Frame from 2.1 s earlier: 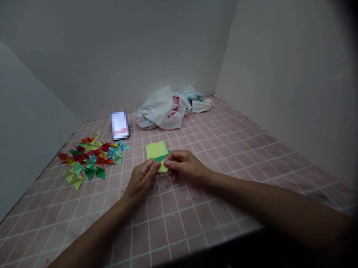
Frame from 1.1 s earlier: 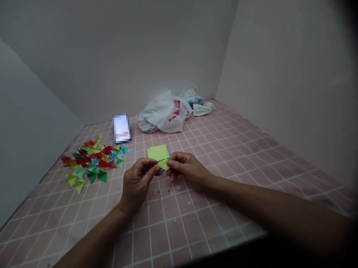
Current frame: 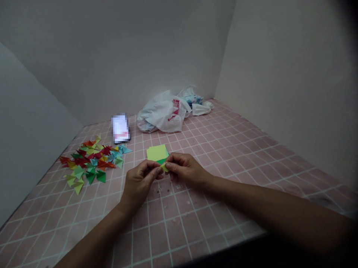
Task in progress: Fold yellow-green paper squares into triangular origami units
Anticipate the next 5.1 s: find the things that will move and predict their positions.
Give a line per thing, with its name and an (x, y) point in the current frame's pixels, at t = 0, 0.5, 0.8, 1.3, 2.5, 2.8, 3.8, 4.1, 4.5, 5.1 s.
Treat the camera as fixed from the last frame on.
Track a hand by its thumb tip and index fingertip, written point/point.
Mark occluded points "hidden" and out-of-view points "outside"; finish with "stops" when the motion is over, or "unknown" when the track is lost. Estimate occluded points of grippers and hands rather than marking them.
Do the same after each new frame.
folded yellow-green origami paper: (164, 168) (164, 170) (167, 172) hidden (166, 168) (168, 174) (166, 176) (164, 171) (160, 165) (164, 173)
left hand: (160, 168)/(159, 169) (164, 170)/(163, 173) (163, 170)/(161, 175) (166, 171)/(162, 179) (156, 162)/(156, 171) (163, 168)/(160, 177) (166, 172)/(161, 179) (163, 168)/(159, 176) (159, 165)/(156, 172) (166, 169)/(162, 176)
right hand: (164, 165)/(166, 170) (164, 170)/(165, 174) (164, 169)/(165, 174) (164, 174)/(167, 178) (166, 164)/(171, 169) (164, 166)/(168, 173) (161, 175)/(170, 178) (165, 167)/(171, 170) (172, 149)/(176, 158) (163, 168)/(168, 170)

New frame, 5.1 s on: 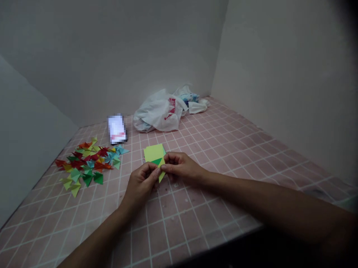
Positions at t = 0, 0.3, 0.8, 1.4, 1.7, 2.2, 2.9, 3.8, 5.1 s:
folded yellow-green origami paper: (162, 172) (165, 176) (160, 168) (159, 178) (158, 178) (158, 172) (165, 168) (161, 168) (161, 168)
left hand: (163, 168)/(159, 175) (167, 172)/(165, 178) (162, 168)/(160, 173) (162, 169)/(159, 175) (160, 167)/(158, 174) (157, 163)/(160, 174) (167, 172)/(162, 184) (160, 168)/(159, 174) (158, 166)/(157, 170)
right hand: (160, 167)/(165, 169) (162, 164)/(167, 170) (160, 169)/(166, 173) (159, 176)/(166, 179) (158, 175)/(165, 178) (159, 172)/(166, 175) (161, 164)/(167, 173) (158, 172)/(166, 175) (162, 169)/(165, 170)

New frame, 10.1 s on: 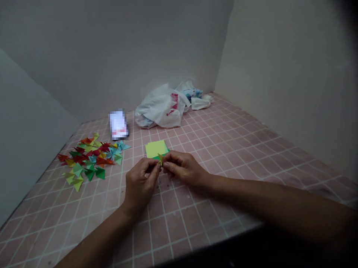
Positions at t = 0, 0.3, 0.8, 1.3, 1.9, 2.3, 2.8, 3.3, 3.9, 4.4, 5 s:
folded yellow-green origami paper: (161, 160) (162, 159) (161, 162) (161, 162) (161, 162) (161, 164) (163, 163) (161, 160) (162, 163) (163, 169) (161, 165)
right hand: (163, 165)/(164, 168) (164, 162)/(165, 167) (163, 160)/(164, 163) (164, 162)/(164, 163) (163, 160)/(164, 162) (163, 160)/(164, 161) (164, 166)/(167, 167) (162, 167)/(166, 168) (164, 168)/(167, 165) stops

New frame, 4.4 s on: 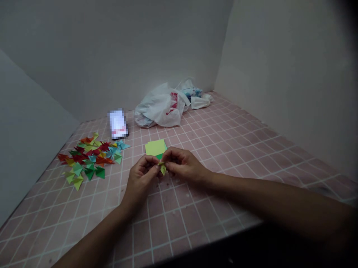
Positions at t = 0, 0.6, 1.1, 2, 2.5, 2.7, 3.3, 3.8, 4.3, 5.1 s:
folded yellow-green origami paper: (163, 168) (160, 164) (160, 160) (161, 163) (161, 162) (161, 163) (166, 165) (162, 161) stops
right hand: (164, 166)/(164, 164) (163, 163)/(164, 164) (163, 165)/(165, 166) (163, 166)/(164, 169) (164, 162)/(164, 169) (163, 160)/(164, 158) (163, 160)/(164, 160) (163, 161)/(163, 160) (163, 160)/(163, 156) (162, 162)/(165, 162)

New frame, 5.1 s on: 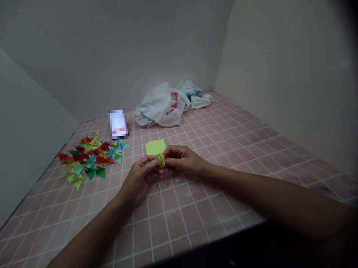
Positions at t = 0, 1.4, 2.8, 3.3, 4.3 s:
folded yellow-green origami paper: (161, 160) (164, 168) (162, 166) (162, 165) (163, 163)

